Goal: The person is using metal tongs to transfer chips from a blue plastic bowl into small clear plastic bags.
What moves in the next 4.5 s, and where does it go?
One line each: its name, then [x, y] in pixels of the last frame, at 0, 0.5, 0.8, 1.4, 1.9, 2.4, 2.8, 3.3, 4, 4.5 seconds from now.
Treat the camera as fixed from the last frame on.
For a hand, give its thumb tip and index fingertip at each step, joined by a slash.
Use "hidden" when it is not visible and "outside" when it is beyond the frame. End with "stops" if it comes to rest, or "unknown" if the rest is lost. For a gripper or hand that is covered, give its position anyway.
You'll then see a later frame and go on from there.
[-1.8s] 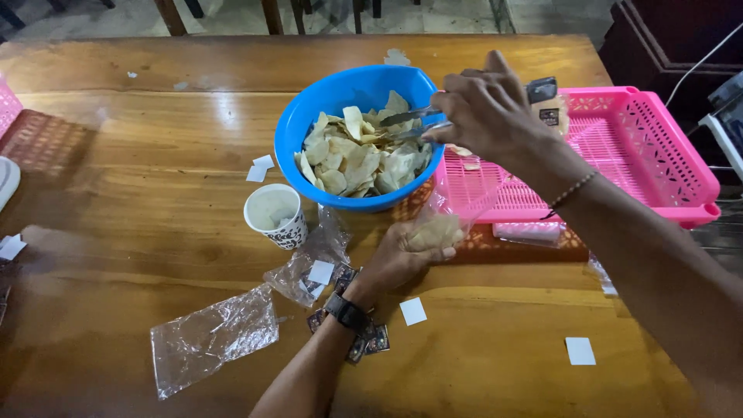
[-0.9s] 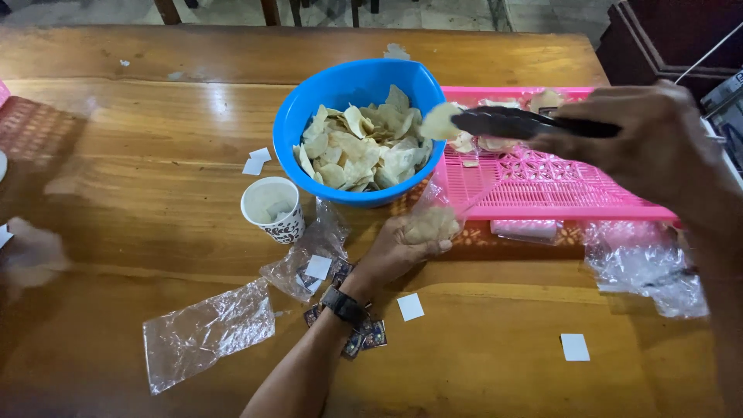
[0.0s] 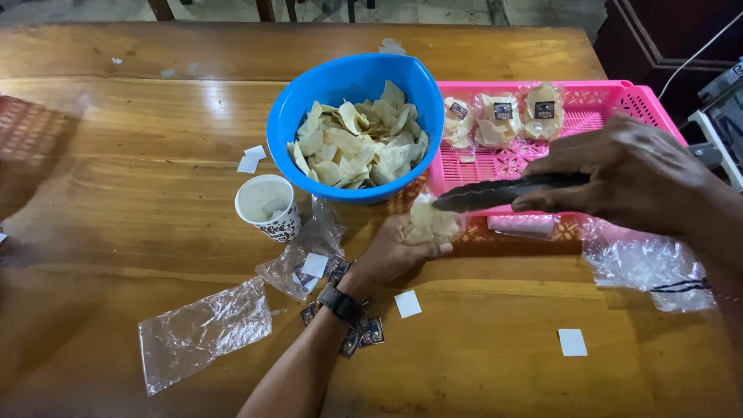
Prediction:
metal tongs: [551, 183] [536, 204] [536, 198] [480, 110] [403, 122] [404, 133] stops
clear plastic bag of chips, unlabeled: [432, 222] [430, 228] [430, 226] [431, 212] [435, 215] [449, 232] [460, 243] [475, 244] [474, 242] [468, 236]
left hand: [449, 251]/[456, 225] [457, 252]/[461, 234] [455, 247]/[465, 227] [453, 240]/[452, 226] [456, 243]/[428, 188] [467, 258]/[473, 242] [481, 268]/[448, 273] [486, 266]/[490, 219] [478, 275]/[479, 225] [467, 259]/[465, 206]
right hand: [533, 219]/[529, 176] [509, 231]/[505, 205] [510, 232]/[503, 188] [459, 145]/[503, 133] [392, 151]/[415, 74] [510, 229]/[500, 192] [495, 249]/[482, 224] [505, 249]/[511, 231] [511, 252]/[514, 236] [493, 242]/[497, 237]

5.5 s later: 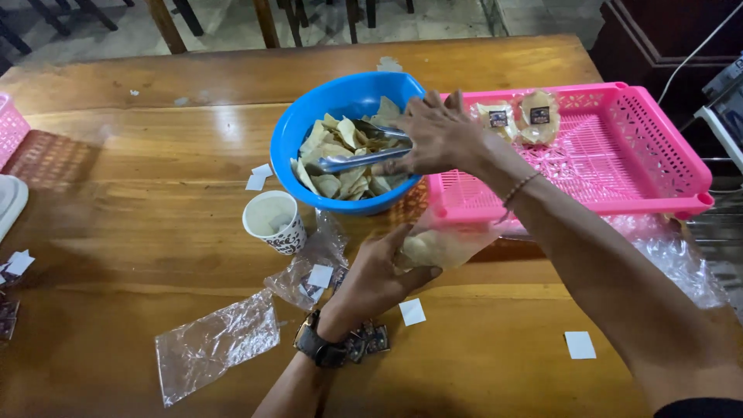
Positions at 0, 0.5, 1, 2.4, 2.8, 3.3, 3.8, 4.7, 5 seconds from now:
metal tongs: [385, 144] [383, 148] [434, 123] [426, 131] [434, 133] [446, 128] [490, 120] [558, 195] [559, 197]
clear plastic bag of chips, unlabeled: [440, 244] [435, 243] [443, 241] [445, 241] [443, 242] [433, 237] [420, 223] [421, 227] [423, 229]
pale oblong chip: hidden hidden hidden hidden hidden [366, 130] [390, 108] [427, 204] [435, 225]
left hand: [445, 270]/[438, 235] [436, 271]/[431, 235] [434, 271]/[422, 252] [433, 273]/[422, 247] [435, 273]/[425, 238] [432, 260]/[422, 224] [426, 251]/[419, 226] [426, 257]/[415, 221] [427, 260]/[417, 222]
right hand: [371, 169]/[391, 127] [372, 167]/[407, 150] [408, 139]/[441, 129] [413, 146]/[428, 126] [427, 145]/[445, 141] [441, 142]/[454, 139] [491, 138]/[497, 120] [562, 218]/[552, 177] [575, 218]/[553, 192]

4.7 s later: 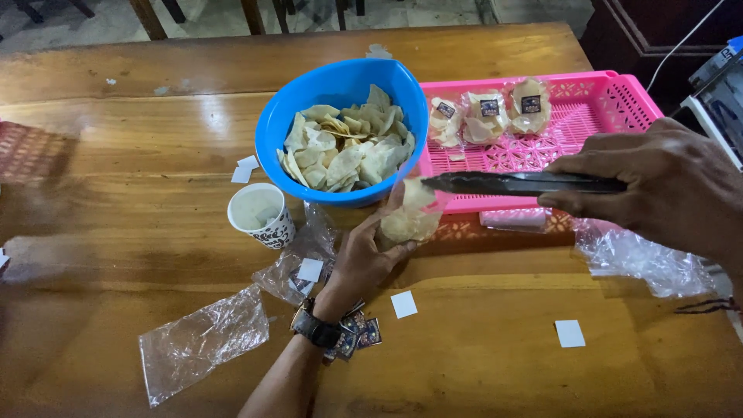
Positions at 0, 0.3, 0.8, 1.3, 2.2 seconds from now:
metal tongs: [551, 183] [554, 185] [523, 180] [529, 179] [530, 169]
pale oblong chip: [418, 194] [426, 215] hidden hidden hidden
right hand: [556, 206]/[546, 165] [569, 206]/[547, 180] [539, 187]/[501, 182] [513, 208]/[510, 188] [517, 198]/[506, 171]

